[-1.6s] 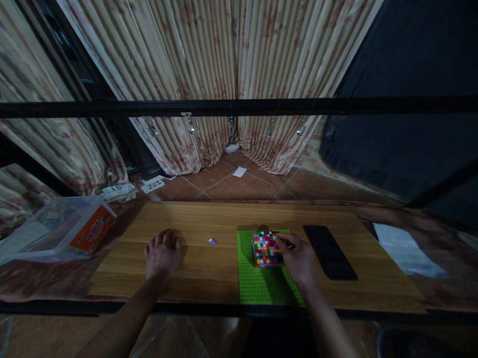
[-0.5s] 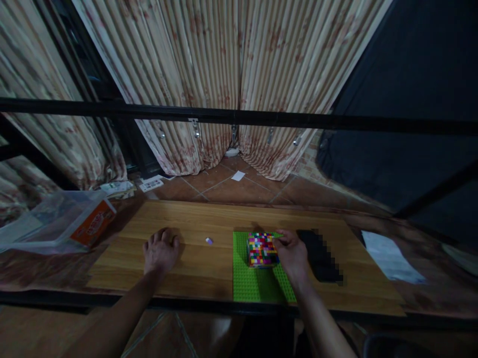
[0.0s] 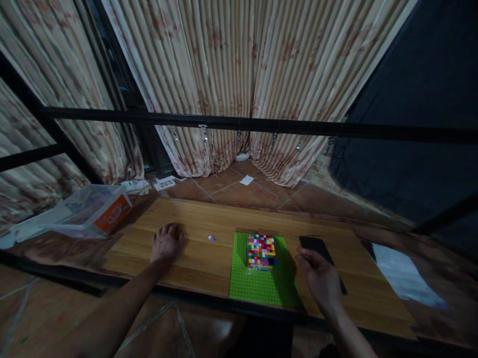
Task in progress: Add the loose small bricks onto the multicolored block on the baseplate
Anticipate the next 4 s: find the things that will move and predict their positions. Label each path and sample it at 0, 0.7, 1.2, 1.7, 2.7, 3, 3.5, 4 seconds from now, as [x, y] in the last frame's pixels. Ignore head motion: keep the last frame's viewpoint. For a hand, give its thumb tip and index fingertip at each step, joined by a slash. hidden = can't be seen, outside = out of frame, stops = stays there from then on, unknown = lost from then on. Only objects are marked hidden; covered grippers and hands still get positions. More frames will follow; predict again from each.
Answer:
small purple brick: [213, 240] [213, 240] [213, 240] [213, 240] [212, 243] [211, 244] [228, 247] [254, 253]
small green brick: [215, 264] [50, 327] [50, 327] [50, 327] [50, 327] [50, 327] [50, 327] hidden
left hand: [181, 232]/[178, 226] [180, 233]/[177, 226] [181, 232]/[178, 225] [183, 235]/[180, 228] [212, 246]/[216, 238] [212, 244]/[216, 243] [244, 252]/[243, 246] [252, 255]/[252, 248]
right hand: [299, 255]/[298, 252] [300, 258]/[296, 255] [255, 272]/[245, 270] [243, 279]/[236, 278] [218, 281]/[208, 284] [221, 281]/[211, 284] [246, 258]/[239, 250] [255, 255]/[246, 247]

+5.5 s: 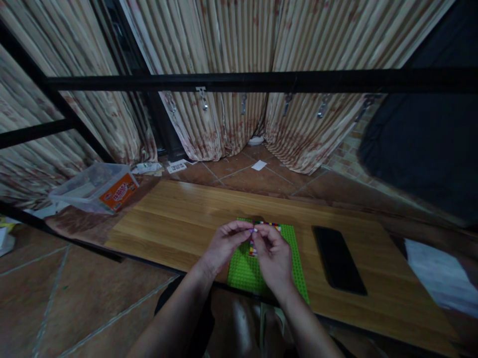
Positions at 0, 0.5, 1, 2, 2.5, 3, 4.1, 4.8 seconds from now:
small white brick: [255, 231] [266, 227] [289, 226] [281, 229] [280, 229] hidden hidden hidden
right hand: [255, 234]/[252, 230] [267, 229]/[264, 227] [291, 225]/[291, 225] [283, 230]/[279, 232] [281, 230]/[278, 231] [282, 231]/[279, 230] stops

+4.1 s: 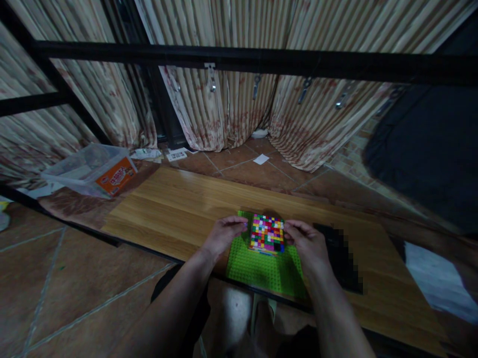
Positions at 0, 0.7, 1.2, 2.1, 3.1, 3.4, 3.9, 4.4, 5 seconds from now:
left hand: [249, 226]/[248, 222] [249, 222]/[248, 222] [248, 222]/[247, 220] [252, 224]/[256, 222] [256, 226]/[259, 221] [254, 226]/[258, 219] [256, 220]/[255, 217] [255, 221]/[255, 216] [258, 218]/[261, 216]
right hand: [284, 224]/[284, 223] [281, 224]/[283, 224] [280, 223]/[282, 225] [285, 218]/[284, 221] [261, 223]/[269, 212] [259, 222]/[267, 212] [258, 222]/[265, 213] [257, 222]/[263, 215] [273, 218]/[270, 215]

